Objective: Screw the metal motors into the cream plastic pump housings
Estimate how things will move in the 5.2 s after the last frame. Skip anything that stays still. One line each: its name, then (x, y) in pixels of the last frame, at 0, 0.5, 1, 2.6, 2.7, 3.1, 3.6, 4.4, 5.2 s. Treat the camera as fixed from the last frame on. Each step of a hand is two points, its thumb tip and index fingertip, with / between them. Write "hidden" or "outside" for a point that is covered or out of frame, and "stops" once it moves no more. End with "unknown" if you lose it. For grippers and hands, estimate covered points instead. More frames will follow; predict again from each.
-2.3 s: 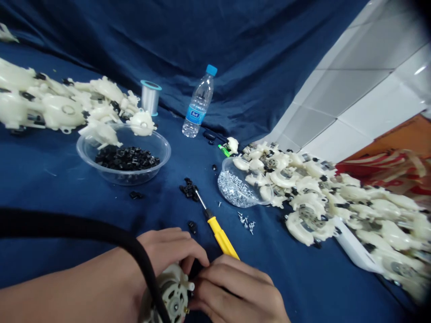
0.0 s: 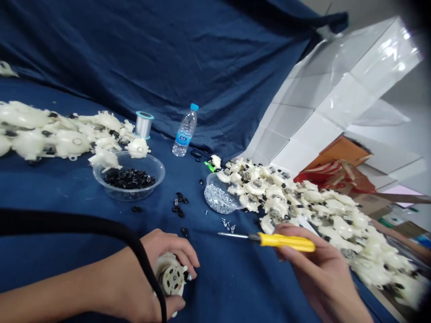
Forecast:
yellow-handled screwdriver: (269, 240) (248, 245) (230, 248) (220, 265) (221, 264) (227, 264) (226, 263) (230, 268) (219, 267)
left hand: (168, 303)/(192, 271) (173, 304)/(195, 263) (175, 304)/(195, 267) (179, 296)/(194, 264) (179, 295)/(195, 265) (179, 299)/(194, 263) (176, 296)/(195, 263) stops
right hand: (276, 241)/(279, 232) (258, 233)/(256, 223) (237, 240)/(239, 232) (222, 262)/(216, 274) (231, 268)/(224, 284) (219, 273)/(220, 266) (218, 268)/(221, 275) (232, 274)/(213, 266) (219, 267)/(212, 282)

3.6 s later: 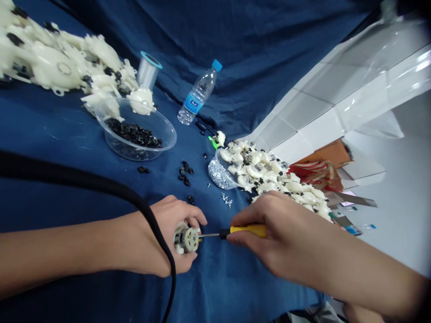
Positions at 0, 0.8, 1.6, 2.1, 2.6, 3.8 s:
right hand: (233, 236)/(235, 241) (247, 242)/(231, 234) (241, 236)/(227, 247) (248, 241)/(236, 244) (249, 248)/(236, 240) (254, 246)/(239, 248)

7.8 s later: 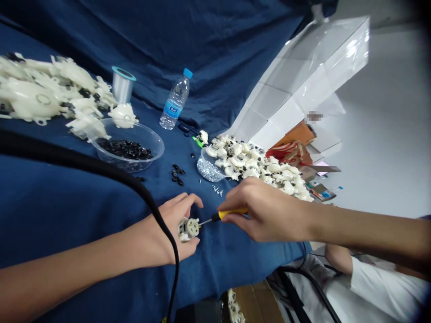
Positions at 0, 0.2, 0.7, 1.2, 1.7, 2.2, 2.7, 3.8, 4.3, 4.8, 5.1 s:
cream plastic pump housing with metal motor: (189, 229) (188, 229) (186, 229) (186, 229) (186, 228) (189, 230) (188, 228) (185, 233) stops
yellow-handled screwdriver: (225, 214) (222, 215) (221, 222) (216, 216) (219, 222) (221, 210) (221, 216) (221, 219) (221, 208) (227, 216) (222, 222)
left hand: (192, 235)/(202, 211) (191, 237)/(203, 212) (192, 235)/(200, 210) (191, 236)/(199, 211) (194, 235)/(199, 211) (191, 236)/(200, 211) (192, 235)/(199, 210) (193, 237)/(194, 230) (188, 248)/(193, 228) stops
right hand: (229, 218)/(229, 226) (218, 214)/(227, 220) (232, 219)/(225, 223) (214, 209)/(227, 220) (239, 223)/(228, 226) (215, 202)/(231, 217) (233, 219)/(214, 225) (232, 219)/(224, 229) (223, 217)/(226, 214) (227, 227)/(221, 218) (241, 221)/(215, 222)

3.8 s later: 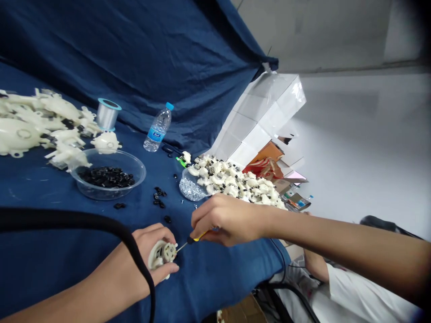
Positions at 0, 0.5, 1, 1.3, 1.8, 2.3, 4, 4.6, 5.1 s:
cream plastic pump housing with metal motor: (164, 256) (165, 260) (164, 260) (163, 259) (166, 260) (167, 260) (160, 245) (160, 260) (161, 261)
yellow-handled screwdriver: (196, 238) (196, 228) (202, 235) (198, 241) (200, 236) (198, 236) (204, 226) (245, 235) (221, 230)
left hand: (171, 260)/(173, 251) (167, 272)/(172, 250) (164, 271)/(172, 250) (165, 272)/(172, 250) (166, 274)/(175, 246) (166, 269)/(178, 240) (169, 263)/(169, 233) (160, 282)/(173, 252) (158, 279)/(169, 249)
right hand: (205, 237)/(198, 248) (198, 236)/(200, 233) (202, 246)/(197, 236) (214, 238)/(191, 242) (208, 238)/(204, 251) (192, 238)/(194, 244) (206, 229)/(200, 222) (256, 222)/(250, 224) (233, 200)/(232, 234)

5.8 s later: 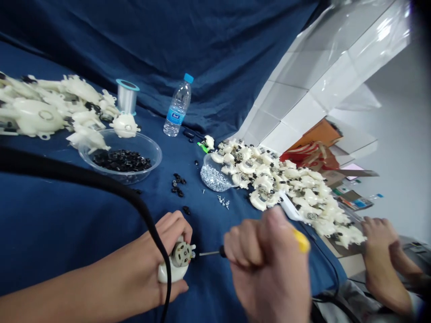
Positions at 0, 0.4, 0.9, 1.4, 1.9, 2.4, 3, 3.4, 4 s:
yellow-handled screwdriver: (249, 248) (233, 239) (264, 245) (258, 251) (265, 250) (271, 251) (230, 231) (225, 228) (220, 223)
left hand: (170, 278)/(184, 250) (171, 276)/(185, 249) (172, 281)/(185, 248) (176, 282)/(185, 246) (174, 279)/(184, 244) (176, 278)/(185, 238) (175, 277)/(183, 236) unknown
right hand: (272, 202)/(272, 256) (264, 203)/(263, 255) (271, 198)/(275, 253) (260, 198)/(267, 253) (260, 196)/(270, 252) (264, 198)/(267, 255) (253, 191)/(260, 241) (250, 188)/(258, 233) (248, 182)/(257, 229)

